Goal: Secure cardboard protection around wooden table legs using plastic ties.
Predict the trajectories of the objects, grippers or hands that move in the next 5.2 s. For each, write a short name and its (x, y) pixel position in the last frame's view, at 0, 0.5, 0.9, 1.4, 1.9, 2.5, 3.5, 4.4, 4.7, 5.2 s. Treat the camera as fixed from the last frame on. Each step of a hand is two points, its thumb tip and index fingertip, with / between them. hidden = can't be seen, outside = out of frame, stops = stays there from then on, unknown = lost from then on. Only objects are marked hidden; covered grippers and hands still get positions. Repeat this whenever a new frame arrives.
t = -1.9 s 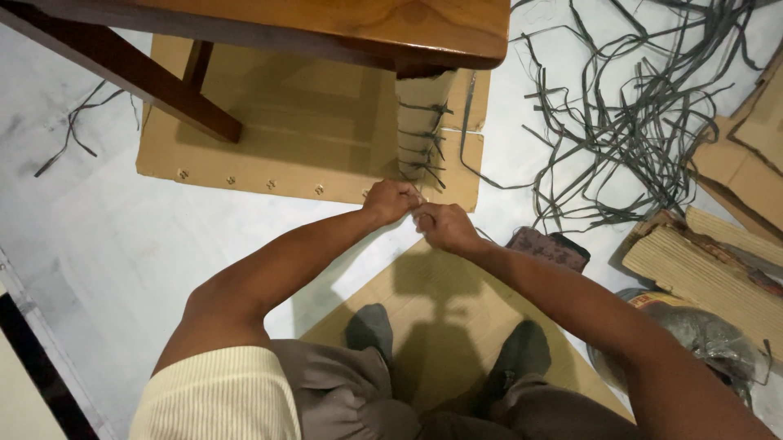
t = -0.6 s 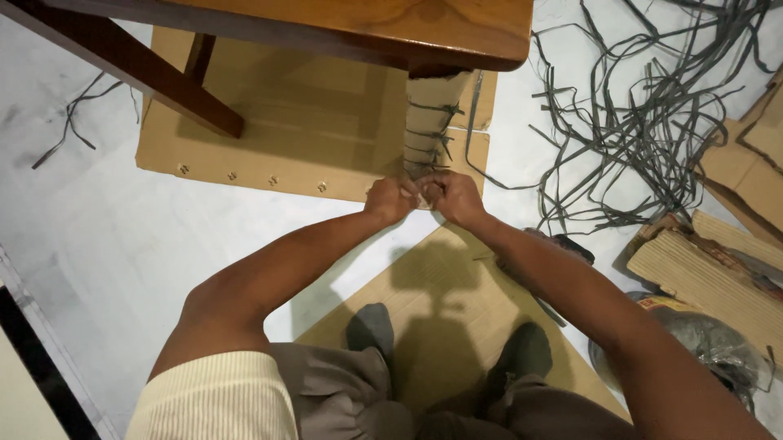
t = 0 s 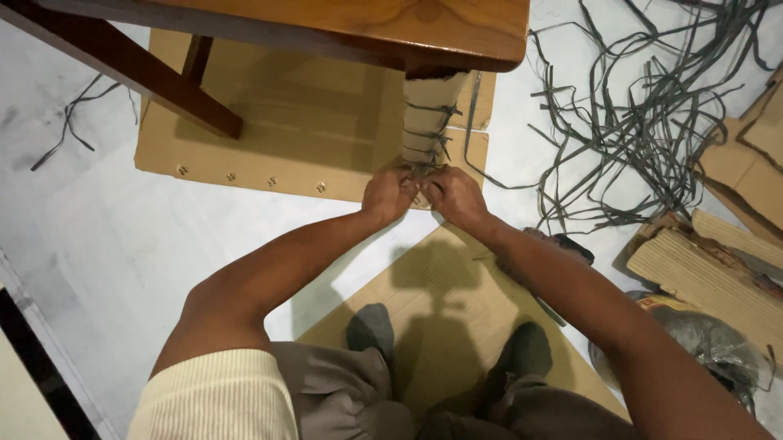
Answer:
left hand: (416, 182)/(415, 184) (412, 184)/(412, 184) (409, 188)/(419, 178) (404, 194)/(411, 177) (416, 198)/(413, 186) (416, 200)/(412, 202) (425, 197)/(425, 198) (429, 181)/(422, 187) stops
right hand: (423, 185)/(421, 183) (429, 182)/(435, 180) (428, 190)/(423, 183) (428, 189)/(422, 183) (432, 187)/(424, 178) (446, 172)/(451, 168) (439, 184)/(434, 177) (436, 183)/(434, 183) (431, 189)/(432, 191) (435, 183)/(435, 178)

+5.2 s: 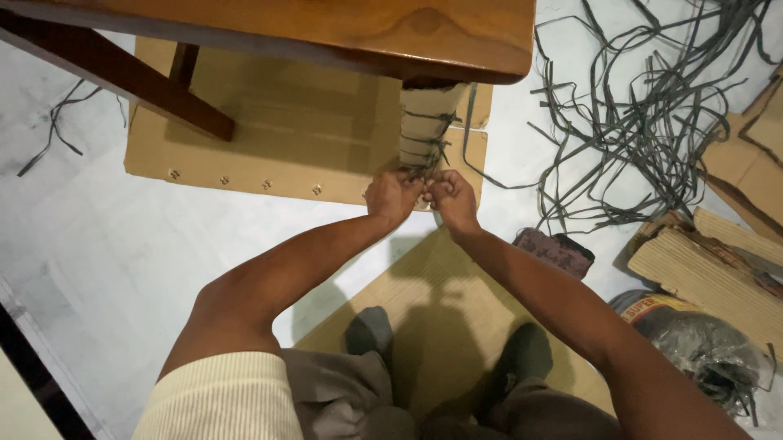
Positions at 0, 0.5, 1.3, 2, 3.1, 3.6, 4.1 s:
wooden table: (324, 31) (324, 31) (324, 31) (324, 31) (324, 31) (324, 31) outside
left hand: (422, 182)/(413, 190) (419, 183)/(420, 187) (415, 186)/(414, 185) (410, 189)/(406, 196) (369, 148)/(361, 155) (116, 49)/(118, 48) outside
right hand: (431, 184)/(431, 179) (426, 187)/(422, 180) (426, 188)/(421, 184) (448, 176)/(448, 178) (469, 138)/(467, 137) (421, 109)/(474, 36) (402, 77)/(479, 23)

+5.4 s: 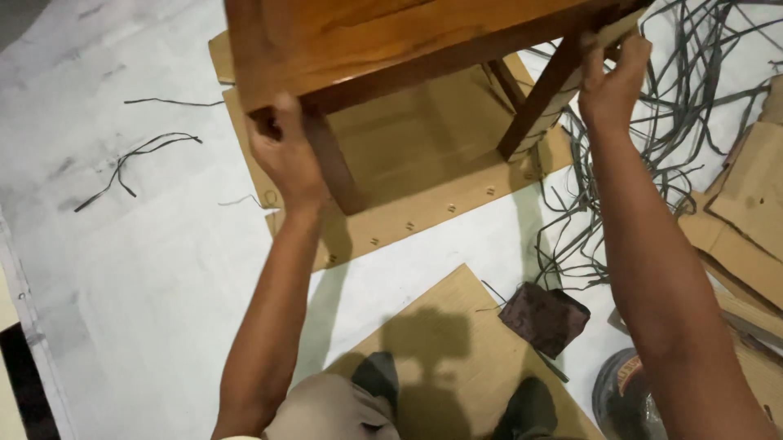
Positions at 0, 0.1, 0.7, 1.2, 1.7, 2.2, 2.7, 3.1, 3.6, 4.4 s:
wooden table: (410, 43) (414, 43) (384, 57) (416, 64) (454, 82) (436, 106) stops
corrugated cardboard strip: (752, 385) (752, 385) (752, 385) (752, 385) (752, 385) (752, 385) outside (724, 338) (577, 334) (428, 224)
large flat cardboard sheet: (391, 147) (396, 147) (379, 155) (374, 145) (381, 157) (371, 156) stops
left hand: (285, 98)/(272, 81) (306, 106)/(287, 88) (323, 112)/(288, 91) (402, 144)/(368, 101) (455, 195)/(424, 147) (513, 278)/(519, 269) (494, 305)/(495, 298) (494, 294)/(498, 290) (512, 269)/(497, 219) (419, 204)/(405, 179)
right hand: (591, 43)/(602, 36) (595, 46)/(609, 35) (489, 37)/outside unknown

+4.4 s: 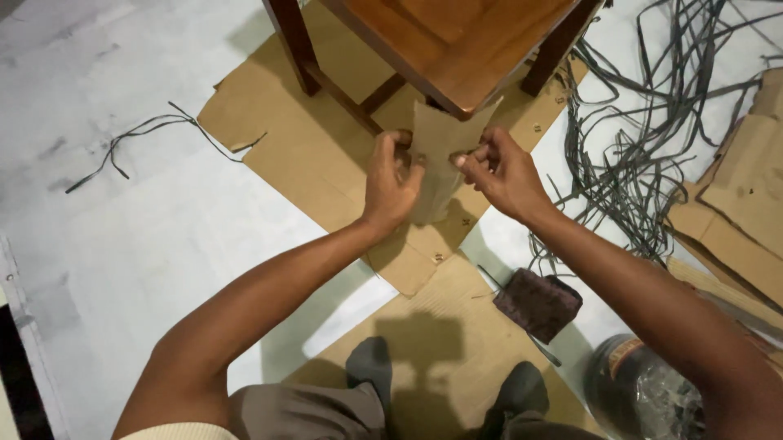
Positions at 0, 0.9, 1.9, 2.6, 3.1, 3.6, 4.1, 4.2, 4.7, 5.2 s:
corrugated cardboard strip: (438, 159) (446, 148) (441, 152) (441, 152) (441, 152) (441, 152) (441, 152) (441, 152) (443, 148) (451, 135)
dark plastic tie: hidden hidden (581, 227) (585, 192) (513, 209) (508, 238) (483, 215) (486, 205) (538, 166) (503, 141)
left hand: (422, 163)/(408, 138) (434, 179)/(398, 155) (455, 278)/(453, 268) (456, 256)/(460, 253) (492, 222)/(497, 193) (483, 239)/(475, 242) (457, 218)/(451, 221) (447, 212)/(442, 216) (478, 151)/(411, 120) (497, 135)/(448, 97)
right hand: (460, 161)/(477, 146) (457, 170)/(481, 139) (575, 230)/(577, 221) (592, 198)/(593, 190) (535, 221)/(522, 214) (524, 245)/(514, 235) (506, 210)/(508, 217) (523, 196)/(525, 203) (537, 129)/(528, 130) (502, 114)/(492, 119)

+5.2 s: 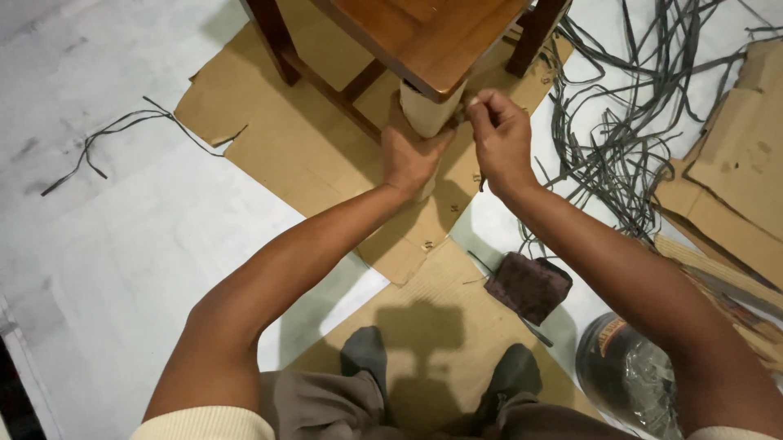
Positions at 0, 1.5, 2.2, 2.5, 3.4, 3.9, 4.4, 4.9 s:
corrugated cardboard strip: (426, 126) (414, 135) (414, 139) (414, 139) (423, 137) (421, 133) (418, 146) (418, 146)
dark plastic tie: (475, 128) (411, 126) (378, 92) (373, 112) (447, 124) (441, 135) (431, 133) (430, 133)
left hand: (469, 123)/(419, 87) (383, 99)/(381, 91) (360, 83)/(358, 84) (352, 109)/(354, 112) (436, 134)/(432, 134) (443, 142)/(444, 140) (416, 136)/(416, 117) (400, 132)/(399, 117)
right hand: (472, 102)/(462, 107) (400, 124)/(423, 104) (400, 125)/(436, 108) (403, 120)/(437, 109) (463, 135)/(453, 129) (442, 147)/(441, 125) (437, 144)/(437, 137) (442, 145)/(440, 141)

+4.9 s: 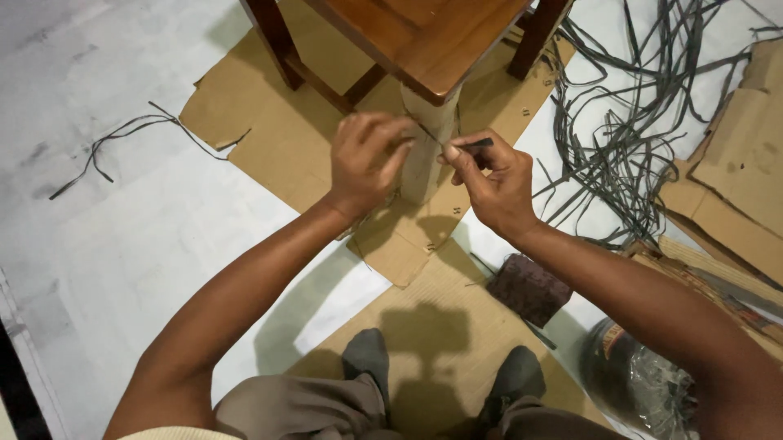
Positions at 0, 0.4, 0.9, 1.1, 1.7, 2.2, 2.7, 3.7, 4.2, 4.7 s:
dark plastic tie: (438, 139) (451, 143) (454, 142) (452, 141) (455, 144) (455, 138) (442, 139) (436, 148) (432, 132) (433, 125)
left hand: (408, 137)/(407, 123) (442, 140)/(434, 138) (448, 137)/(440, 135) (450, 138)/(438, 137) (450, 140)/(440, 138) (446, 142)/(432, 137) (433, 143)/(434, 137) (435, 164)/(425, 161) (407, 139)/(402, 146) (402, 141)/(405, 141)
right hand: (450, 151)/(448, 147) (464, 153)/(456, 147) (460, 169)/(449, 169) (454, 173)/(449, 175) (470, 151)/(461, 153) (461, 138)/(472, 127) (455, 150)/(452, 148) (447, 158)/(448, 161) (471, 128)/(478, 128) (468, 110)/(479, 116)

